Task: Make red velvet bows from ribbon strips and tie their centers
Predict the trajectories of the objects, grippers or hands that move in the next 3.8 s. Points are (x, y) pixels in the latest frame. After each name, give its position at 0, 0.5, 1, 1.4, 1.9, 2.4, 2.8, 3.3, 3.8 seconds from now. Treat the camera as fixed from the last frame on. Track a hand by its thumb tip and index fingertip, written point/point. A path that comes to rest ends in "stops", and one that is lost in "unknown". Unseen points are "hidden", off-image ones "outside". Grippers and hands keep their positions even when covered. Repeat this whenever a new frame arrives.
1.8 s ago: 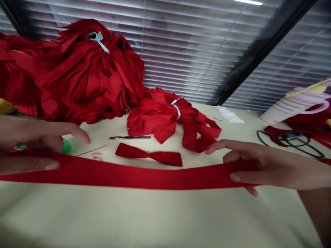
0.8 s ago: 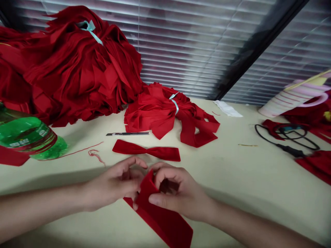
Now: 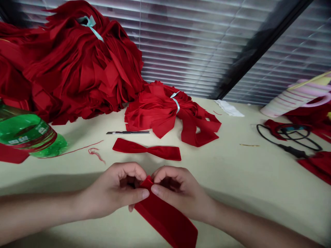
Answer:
red velvet ribbon strip: (168, 220) (169, 221) (169, 221) (169, 221) (168, 221) (168, 221) (168, 221) (154, 199) (148, 197)
left hand: (151, 194)/(146, 190) (149, 176)/(143, 195) (150, 179)/(145, 194) (150, 180)/(145, 195) (152, 187)/(147, 193) (151, 187)/(147, 193) (150, 186)/(145, 193) (139, 170)/(128, 181) (102, 170)/(97, 179)
right hand: (151, 188)/(155, 191) (153, 188)/(159, 191) (153, 188)/(159, 192) (153, 189)/(160, 193) (153, 190)/(160, 194) (152, 189)/(160, 193) (153, 190)/(160, 193) (163, 202)/(178, 208) (180, 197)/(196, 212)

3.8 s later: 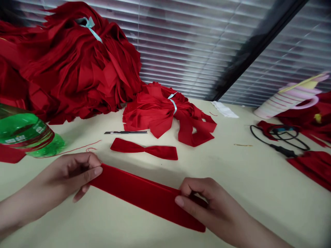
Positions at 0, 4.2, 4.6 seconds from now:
red velvet ribbon strip: (145, 194) (105, 189) (99, 190)
left hand: (99, 169)/(94, 178) outside/(151, 226) outside/(153, 225)
right hand: (175, 194)/(191, 208) (161, 230)/(155, 229) (161, 226)/(156, 233)

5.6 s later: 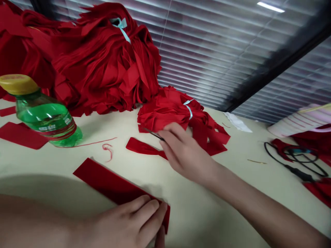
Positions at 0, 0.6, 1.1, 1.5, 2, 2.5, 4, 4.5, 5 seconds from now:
red velvet ribbon strip: (119, 189) (113, 189) (109, 188) (109, 188) (110, 187) (111, 187) (107, 184) stops
slim metal utility knife: (157, 136) (194, 214) (194, 220) (213, 234) (221, 219) (242, 245) (194, 203) (187, 208) (182, 213)
left hand: (154, 230)/(159, 222) outside/(169, 230) outside/(166, 234) outside/(169, 233) outside/(166, 233) outside/(167, 234) outside/(168, 218) outside/(169, 216) outside/(169, 222)
right hand: (166, 144)/(156, 138) (195, 215)/(184, 203) (192, 224)/(183, 223) (218, 237)/(211, 230) (221, 214)/(225, 205) outside (191, 207)/(179, 202) (191, 221)/(171, 205) (191, 230)/(171, 211)

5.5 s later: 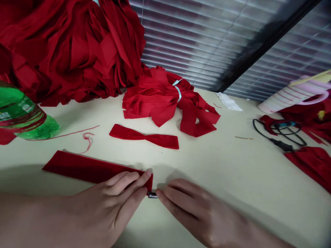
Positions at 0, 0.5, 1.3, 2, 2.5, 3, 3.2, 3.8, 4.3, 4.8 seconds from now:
red velvet ribbon strip: (96, 171) (96, 170) (95, 169) (104, 174) (115, 185) (85, 175) (81, 173) (81, 193) (89, 191) (97, 188)
slim metal utility knife: (159, 196) (174, 181) (164, 169) (238, 157) stops
small tangle of red thread: (89, 140) (89, 140) (89, 140) (89, 140) (89, 140) (89, 140) (89, 140) (89, 140) (92, 158) (89, 165)
left hand: (123, 220)/(149, 194) (119, 211)/(150, 192) (125, 224)/(149, 193) (53, 143)/(56, 145) (51, 151)/(45, 162) (51, 151)/(46, 161) (57, 162)/(51, 169) (71, 191)/(62, 184) (68, 205)/(87, 167) (65, 200)/(90, 153)
right hand: (172, 205)/(156, 199) (176, 189)/(160, 177) (174, 180)/(160, 170) (177, 157)/(178, 157) (62, 167)/(65, 163) (82, 162)/(88, 162) (97, 187)/(98, 177) (80, 181)/(79, 182) (88, 192)/(83, 194) (81, 204)/(85, 204)

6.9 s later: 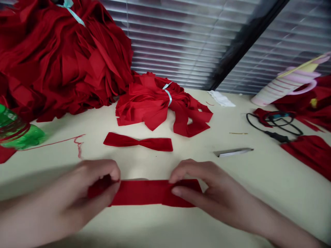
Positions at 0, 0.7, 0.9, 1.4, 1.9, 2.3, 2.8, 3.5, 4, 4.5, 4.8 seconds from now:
red velvet ribbon strip: (147, 192) (147, 176) (143, 173) (143, 173) (144, 172) (143, 172) (139, 172) (146, 172) (147, 172) (146, 171) (145, 165)
left hand: (114, 187)/(112, 193) (136, 210)/(145, 192) (125, 186)/(140, 182) (128, 181)/(137, 179) (128, 182)/(139, 176) (125, 182)/(140, 175) (122, 175)/(128, 180) (133, 178)/(142, 177) (142, 179)/(148, 179) (134, 181)/(144, 178) (131, 174)/(140, 169)
right hand: (175, 185)/(175, 185) (159, 183)/(155, 182) (156, 181)/(153, 175) (155, 182)/(152, 176) (156, 182)/(152, 178) (156, 181)/(151, 178) (155, 181)/(151, 178) (155, 182)/(150, 179) (155, 182)/(153, 180) (154, 180)/(150, 176) (158, 177)/(155, 177)

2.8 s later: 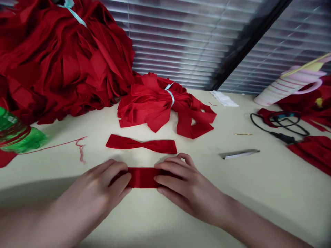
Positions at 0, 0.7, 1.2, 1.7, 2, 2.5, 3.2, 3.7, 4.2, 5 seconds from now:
red velvet ribbon strip: (143, 178) (149, 178) (151, 177) (150, 176) (149, 170) (142, 164) (142, 160) (142, 159) stops
left hand: (127, 181)/(132, 186) (138, 184)/(146, 183) (147, 186)/(152, 184) (138, 187)/(148, 183) (135, 179)/(143, 173) (142, 214)/(142, 174) (144, 212)/(143, 167) (146, 213)/(143, 166) (144, 209)/(142, 164) (144, 211)/(144, 167)
right hand: (160, 186)/(155, 183) (159, 188)/(155, 184) (159, 188)/(157, 185) (158, 185)/(154, 181) (163, 182)/(160, 182) (170, 192)/(164, 173) (168, 186)/(165, 169) stops

